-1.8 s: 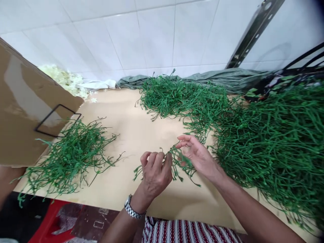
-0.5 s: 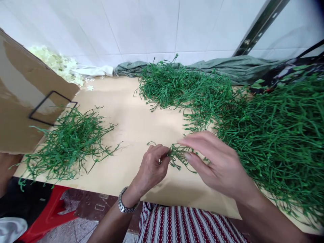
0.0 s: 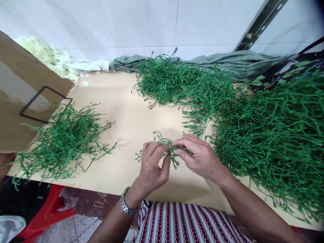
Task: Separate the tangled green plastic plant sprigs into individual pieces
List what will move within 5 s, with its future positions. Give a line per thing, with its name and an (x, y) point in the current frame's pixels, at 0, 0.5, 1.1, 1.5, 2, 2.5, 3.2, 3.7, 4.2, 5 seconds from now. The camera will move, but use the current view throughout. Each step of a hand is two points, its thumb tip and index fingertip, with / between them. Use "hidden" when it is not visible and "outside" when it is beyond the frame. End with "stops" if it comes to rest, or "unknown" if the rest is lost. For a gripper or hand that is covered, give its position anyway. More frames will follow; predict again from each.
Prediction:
left hand: (168, 155)/(173, 152) (163, 153)/(168, 150) (165, 161)/(174, 163) (162, 161)/(171, 163) (167, 162)/(170, 168) (167, 167)/(175, 165) (167, 158)/(169, 162) (166, 156)/(168, 159) (167, 159)/(170, 163) (172, 160)/(176, 163)
right hand: (176, 150)/(172, 148) (176, 153)/(168, 148) (177, 148)/(170, 149) (174, 152)/(169, 151) (177, 154)/(176, 159) (177, 154)/(174, 159) (176, 161)/(174, 160) (175, 161)/(171, 157) (177, 162)/(172, 159) (176, 157)/(167, 150)

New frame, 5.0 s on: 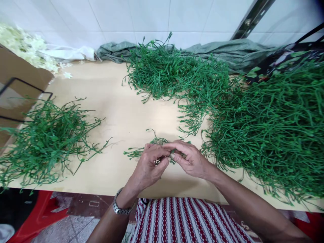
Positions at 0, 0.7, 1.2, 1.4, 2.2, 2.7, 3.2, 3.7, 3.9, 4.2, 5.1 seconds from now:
tangled cluster of green plastic sprigs: (160, 145) (165, 147) (173, 152) (171, 154) (166, 152) (171, 150) (176, 153) (175, 152) (168, 149) (163, 147) (164, 152)
small bundle of green plastic sprigs: hidden hidden hidden hidden hidden hidden hidden (232, 138) (183, 152) (180, 157) (182, 154)
left hand: (168, 158)/(172, 160) (167, 160)/(169, 172) (171, 196)/(168, 211) (166, 192)/(164, 208) (165, 151)/(166, 145) (175, 156)/(172, 159) (172, 162)/(169, 169) (164, 145)/(163, 145) (166, 146)/(164, 146) (164, 150)/(163, 148) (163, 153)/(163, 154)
right hand: (173, 154)/(163, 148) (180, 159)/(179, 163) (186, 200)/(200, 203) (199, 204)/(211, 214) (174, 152)/(169, 150) (183, 155)/(176, 157) (197, 165)/(195, 170) (197, 143)/(191, 138) (175, 151)/(170, 148) (173, 152)/(167, 152) (169, 154)/(167, 155)

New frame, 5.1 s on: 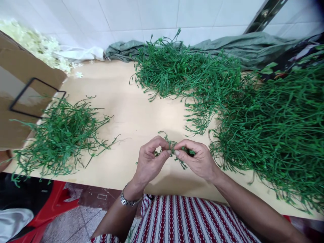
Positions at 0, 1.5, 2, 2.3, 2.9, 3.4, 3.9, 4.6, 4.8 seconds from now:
tangled cluster of green plastic sprigs: (171, 150) (168, 171) (171, 163) (170, 161) (167, 158) (163, 159) (162, 167) (170, 161) (167, 159)
small bundle of green plastic sprigs: (189, 153) (184, 172) (212, 143) (191, 145) (179, 153) (177, 155) (179, 162) (202, 145) (192, 147)
left hand: (170, 150)/(171, 152) (174, 173)/(167, 178) (164, 151)/(159, 157) (164, 146)/(165, 150) (166, 146)/(164, 149) (164, 146)/(162, 149) (161, 137)/(159, 146) (157, 140)/(157, 142) (154, 142)/(155, 143)
right hand: (176, 152)/(174, 152) (178, 171)/(184, 176) (194, 145)/(201, 151) (176, 146)/(177, 144) (167, 154)/(170, 156) (164, 153)/(168, 160) (164, 162)/(172, 170) (190, 147)/(188, 154) (182, 146)/(178, 149)

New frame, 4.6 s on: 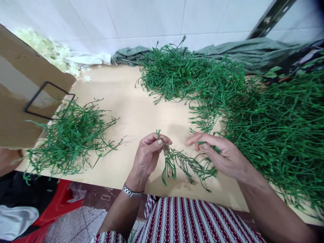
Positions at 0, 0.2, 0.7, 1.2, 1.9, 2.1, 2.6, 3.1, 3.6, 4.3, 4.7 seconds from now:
tangled cluster of green plastic sprigs: (177, 162) (175, 159) (171, 154) (171, 151) (179, 154) (184, 154) (196, 168) (189, 155) (182, 153) (184, 156) (181, 151)
small bundle of green plastic sprigs: (209, 146) (198, 148) (184, 150) (186, 154) (196, 146) (201, 146) (193, 155) (199, 150) (197, 154) (192, 161) (189, 151)
left hand: (165, 141)/(164, 143) (162, 143)/(162, 144) (164, 151)/(163, 150) (165, 152)/(167, 152) (169, 149)/(172, 149) (170, 147)/(173, 153) (179, 150)/(185, 152) (186, 149)/(187, 147) (182, 153)/(177, 154) (185, 150)/(179, 153) (184, 144)/(177, 143)
right hand: (197, 148)/(194, 155) (188, 147)/(184, 150) (181, 147)/(176, 148) (184, 149)/(180, 149) (188, 144)/(184, 143) (194, 143)/(190, 133) (194, 152)/(189, 153) (186, 150)/(189, 153) (185, 157)/(186, 157) (188, 156)/(183, 152) (185, 151)/(183, 150)

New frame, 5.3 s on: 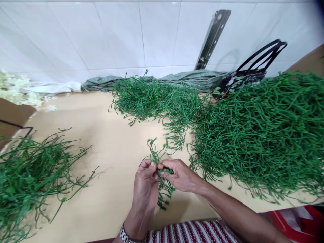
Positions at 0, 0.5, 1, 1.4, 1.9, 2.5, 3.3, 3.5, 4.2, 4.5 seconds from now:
tangled cluster of green plastic sprigs: (160, 174) (163, 177) (166, 178) (164, 173) (165, 172) (167, 172) (167, 171) (169, 170) (167, 170) (166, 169)
small bundle of green plastic sprigs: (167, 171) (172, 176) (172, 180) (177, 172) (177, 172) (178, 178) (179, 170) (178, 171) (184, 180) (177, 175)
left hand: (158, 163)/(152, 163) (161, 169)/(156, 170) (167, 170)/(160, 170) (164, 166)/(159, 168) (164, 167)/(158, 166) (168, 170)/(164, 170) (167, 166)/(163, 167) (169, 167)/(163, 167) (168, 166)/(162, 168) (169, 166)/(166, 170)
right hand: (161, 173)/(158, 177) (162, 182)/(159, 187) (167, 184)/(160, 188) (168, 175)/(166, 182) (168, 176)/(164, 177) (169, 183)/(169, 186) (169, 169)/(168, 174) (169, 176)/(168, 175) (175, 190)/(176, 196) (182, 172)/(170, 169)

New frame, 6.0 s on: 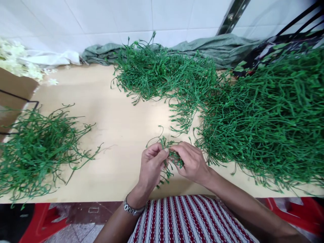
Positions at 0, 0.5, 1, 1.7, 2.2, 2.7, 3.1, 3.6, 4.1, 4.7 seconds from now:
tangled cluster of green plastic sprigs: (167, 157) (163, 150) (166, 154) (169, 160) (169, 157) (171, 162) (168, 156) (168, 151) (167, 146) (163, 156)
small bundle of green plastic sprigs: (177, 159) (172, 158) (175, 155) (178, 159) (181, 154) (183, 159) (186, 169) (209, 141) (180, 153) (226, 162)
left hand: (170, 149)/(163, 158) (168, 145)/(164, 149) (165, 143)/(160, 144) (168, 150)/(164, 150) (167, 146)/(164, 146) (171, 153)/(166, 151) (168, 146)/(161, 149) (171, 147)/(169, 149) (174, 152)/(174, 159) (163, 161)/(160, 167)
right hand: (177, 156)/(170, 151) (172, 155)/(169, 156) (166, 156)/(164, 159) (168, 163)/(163, 163) (171, 156)/(170, 160) (173, 165)/(178, 169) (176, 184)/(182, 187) (197, 145)/(192, 147) (172, 158)/(172, 157) (211, 162)/(205, 165)

